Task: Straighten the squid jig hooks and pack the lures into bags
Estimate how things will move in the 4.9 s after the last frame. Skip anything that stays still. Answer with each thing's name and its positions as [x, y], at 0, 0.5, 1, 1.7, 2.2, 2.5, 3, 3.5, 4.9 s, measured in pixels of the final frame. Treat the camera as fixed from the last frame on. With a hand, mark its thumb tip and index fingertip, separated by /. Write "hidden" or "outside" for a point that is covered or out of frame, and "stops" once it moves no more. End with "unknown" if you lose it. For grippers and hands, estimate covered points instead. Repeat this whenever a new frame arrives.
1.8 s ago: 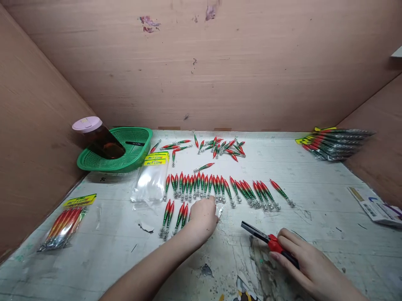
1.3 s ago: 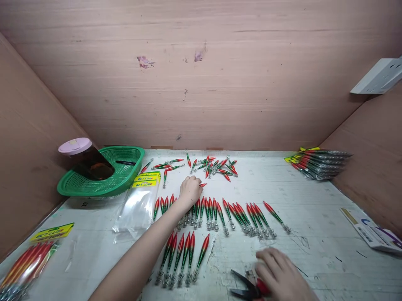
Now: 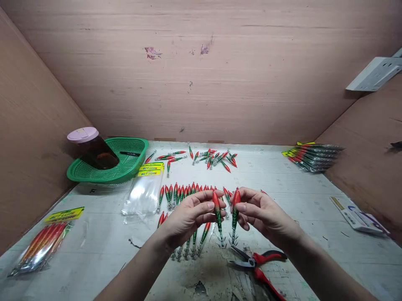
red and green squid jig: [217, 211] [216, 225] [210, 231] [211, 234] [211, 236] [211, 236] [211, 236] [211, 236] hidden
red and green squid jig: [236, 209] [233, 224] [219, 238] [218, 237] [218, 236] [218, 236] [218, 236] [218, 236] hidden
red and green squid jig: hidden hidden hidden hidden [209, 158] [210, 159] [226, 203] [228, 212] [216, 236]
red and green squid jig: hidden hidden hidden [227, 166] [240, 158] [249, 163] [251, 208] [245, 217] [223, 237]
left hand: [219, 204]/[222, 195] [220, 221]/[223, 215] [207, 227]/[209, 219] [228, 153]/[224, 149] [214, 152]/[211, 149] [217, 156]/[216, 155] [231, 196]/[233, 189] [235, 206]/[236, 200] [222, 166]/[219, 162]
right hand: [236, 207]/[237, 205] [226, 220]/[232, 217] [217, 230]/[221, 226] [224, 166]/[226, 163] [240, 156]/[239, 154] [250, 161]/[247, 159] [258, 202]/[249, 197] [248, 211]/[237, 200] [238, 157]/[239, 154]

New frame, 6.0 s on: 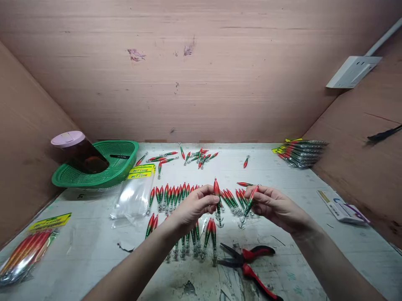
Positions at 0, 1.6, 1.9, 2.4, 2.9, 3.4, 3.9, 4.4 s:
red and black pliers: [245, 261] [281, 275] [299, 254] [310, 251] [310, 251] [310, 251] hidden hidden
red and green squid jig: [217, 198] [227, 227] [225, 221] hidden hidden hidden hidden hidden
red and green squid jig: [249, 204] [226, 231] [226, 231] [226, 231] [226, 231] [226, 231] hidden hidden
red and green squid jig: [246, 184] [246, 184] [246, 184] [246, 184] [246, 184] [249, 179] [256, 211] [236, 217]
red and green squid jig: [246, 161] [246, 161] [246, 161] [246, 161] [271, 173] [294, 172] [321, 205] [308, 216]
left hand: [223, 201]/[220, 198] [221, 231]/[227, 231] [227, 249]/[226, 252] [222, 223]/[227, 225] [234, 172]/[233, 168] [255, 180]/[252, 177] [262, 216]/[252, 211] [246, 219]/[244, 213]
right hand: [253, 193]/[247, 198] [300, 287]/[297, 292] [313, 270]/[314, 277] [284, 194]/[287, 199] [262, 177]/[262, 174] [280, 175]/[282, 177] [295, 207]/[290, 203] [289, 212]/[286, 209]

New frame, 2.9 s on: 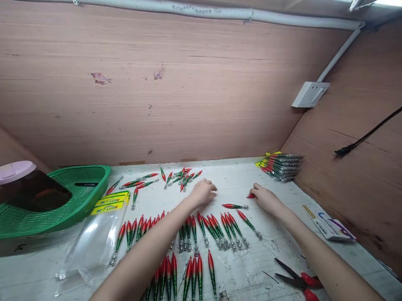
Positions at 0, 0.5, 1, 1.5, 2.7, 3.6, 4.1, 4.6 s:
red and black pliers: [305, 285] [305, 285] hidden hidden [308, 289] outside outside outside
red and green squid jig: [232, 206] [233, 200] [235, 257] [212, 269] [204, 282] [211, 300] outside outside
red and green squid jig: [252, 196] [267, 202] [273, 266] [269, 281] [215, 295] hidden hidden hidden
left hand: [217, 194]/[216, 189] [239, 203]/[237, 199] [241, 268]/[231, 256] [222, 276]/[221, 262] [202, 285]/[210, 282] outside/[215, 286] outside/[214, 287] outside/[215, 294]
right hand: [248, 195]/[248, 191] [262, 198]/[265, 199] [276, 253]/[272, 243] [269, 262]/[268, 252] outside/[307, 289] outside outside outside

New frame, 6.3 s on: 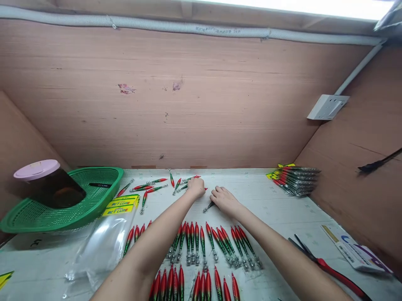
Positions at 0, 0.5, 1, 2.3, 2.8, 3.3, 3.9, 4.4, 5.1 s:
red and black pliers: [322, 264] [322, 264] [322, 264] [320, 272] outside outside outside outside outside
red and green squid jig: [202, 190] [204, 208] [231, 297] [218, 294] [224, 298] outside outside outside outside
red and green squid jig: [212, 203] [241, 235] outside outside outside hidden hidden hidden hidden
left hand: [207, 188]/[204, 184] [206, 198]/[206, 197] [234, 285]/[235, 266] [220, 277]/[218, 265] [228, 285]/[229, 271] [228, 300]/[228, 288] outside/[225, 295] outside/[228, 300] [210, 300]/[211, 288]
right hand: [208, 203]/[207, 197] [247, 234]/[241, 232] [280, 298]/[257, 266] [317, 276]/[324, 282] outside outside outside outside outside

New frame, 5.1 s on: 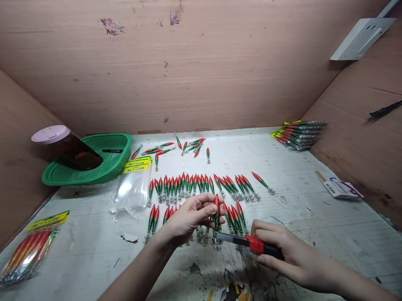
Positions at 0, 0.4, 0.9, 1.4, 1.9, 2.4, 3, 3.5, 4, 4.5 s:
red and black pliers: [254, 244] [257, 245] [262, 244] [262, 247] [264, 247] [265, 247] [265, 247] [261, 247] [281, 262] [276, 270]
left hand: [224, 207]/[223, 205] [222, 207]/[221, 205] [220, 206]/[218, 205] [222, 209]/[220, 205] [221, 206]/[221, 203] [223, 209]/[222, 205] [226, 209]/[220, 205] [221, 210]/[216, 206] stops
right hand: [256, 255]/[264, 260] [257, 256]/[266, 260] [260, 257]/[269, 260] [262, 261]/[269, 263] [263, 260]/[273, 264] [265, 261]/[271, 263] [264, 259]/[273, 264] [261, 255]/[271, 262] [282, 277]/[285, 285] [281, 286]/[284, 296]

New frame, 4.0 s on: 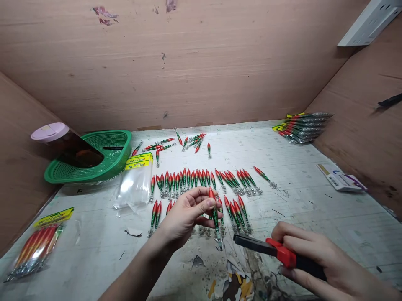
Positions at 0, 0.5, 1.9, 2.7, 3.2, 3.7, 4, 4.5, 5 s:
red and black pliers: [283, 253] [278, 262] [300, 231] [273, 256] hidden hidden hidden [215, 273] [215, 273]
red and green squid jig: [214, 212] [217, 214] [244, 206] hidden hidden hidden hidden hidden hidden
red and green squid jig: hidden hidden hidden hidden [195, 145] [202, 151] [198, 164] [208, 194] [213, 198]
red and green squid jig: [209, 149] [209, 149] [209, 149] [209, 149] [209, 149] [214, 147] [233, 156] [239, 188] [239, 197]
left hand: [219, 201]/[214, 198] [225, 203]/[216, 200] [249, 204]/[241, 193] [214, 180]/[209, 176] [199, 148]/[195, 146] [204, 150]/[200, 148] [200, 163]/[199, 162] [210, 191]/[211, 178] [217, 197]/[218, 177]
right hand: [284, 267]/[287, 275] [283, 277]/[286, 286] [297, 238]/[299, 239] [279, 259]/[273, 257] [213, 181]/[215, 183] [213, 143]/[216, 141] [226, 150]/[230, 154] [238, 190]/[239, 187] [240, 199]/[237, 196]

